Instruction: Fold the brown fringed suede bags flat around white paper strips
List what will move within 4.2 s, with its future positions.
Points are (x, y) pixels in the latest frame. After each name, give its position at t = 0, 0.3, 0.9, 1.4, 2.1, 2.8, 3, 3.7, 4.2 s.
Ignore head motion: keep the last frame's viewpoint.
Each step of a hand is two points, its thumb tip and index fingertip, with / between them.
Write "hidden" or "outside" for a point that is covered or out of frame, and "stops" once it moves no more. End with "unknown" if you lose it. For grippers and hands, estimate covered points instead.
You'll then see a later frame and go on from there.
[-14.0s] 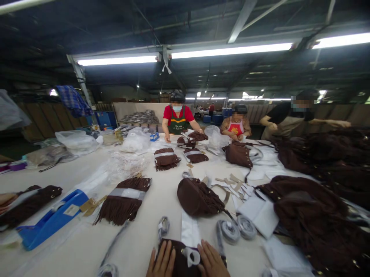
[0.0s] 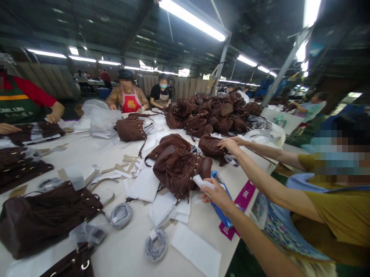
right hand: (202, 185)/(203, 181) (200, 195)/(201, 190) (205, 180)/(198, 176) (202, 183)/(198, 179) (198, 186)/(195, 190) (199, 187)/(197, 190) (205, 168)/(206, 166) (214, 168)/(211, 167) (198, 164)/(197, 166)

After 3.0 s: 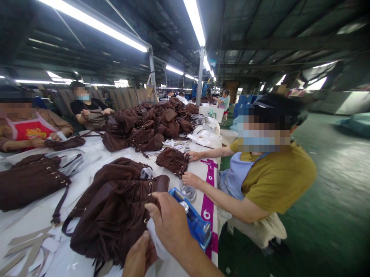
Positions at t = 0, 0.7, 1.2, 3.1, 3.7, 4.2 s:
left hand: (151, 229)/(154, 231) (160, 211)/(146, 198) (152, 211)/(142, 201) unknown
right hand: (148, 207)/(150, 200) (168, 189)/(165, 188) (149, 192)/(150, 195) unknown

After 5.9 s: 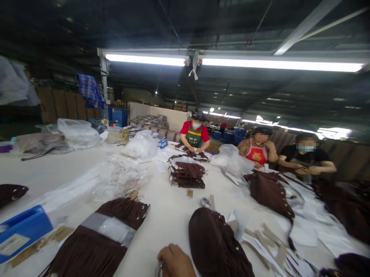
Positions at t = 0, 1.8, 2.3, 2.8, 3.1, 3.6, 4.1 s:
brown cardboard hang tag: (61, 233) (64, 230) (66, 225) (69, 217) (135, 247) (151, 252) (163, 249)
left hand: (177, 253)/(177, 258) (63, 232)/(70, 220) (71, 223)/(63, 231) (71, 207)/(63, 214) (136, 233)/(131, 235) (151, 243)/(144, 247) outside

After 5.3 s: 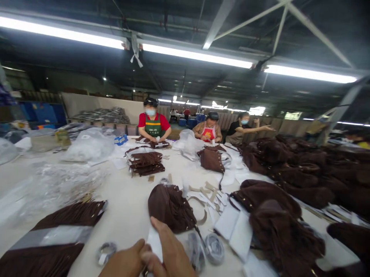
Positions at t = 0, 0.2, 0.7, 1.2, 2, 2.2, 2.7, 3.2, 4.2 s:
left hand: (142, 260)/(155, 258) (143, 249)/(144, 263) (132, 231)/(129, 243) (107, 261)/(116, 256) (103, 267)/(110, 265) (103, 269)/(107, 268) (102, 267)/(106, 268) (104, 262)/(105, 257) outside
right hand: (153, 249)/(156, 220) (144, 234)/(133, 250) (132, 231)/(134, 224) (129, 245)/(128, 250) (124, 249)/(123, 256) (124, 247)/(122, 254) (123, 248)/(119, 256) (119, 255)/(117, 263) (120, 255)/(117, 264)

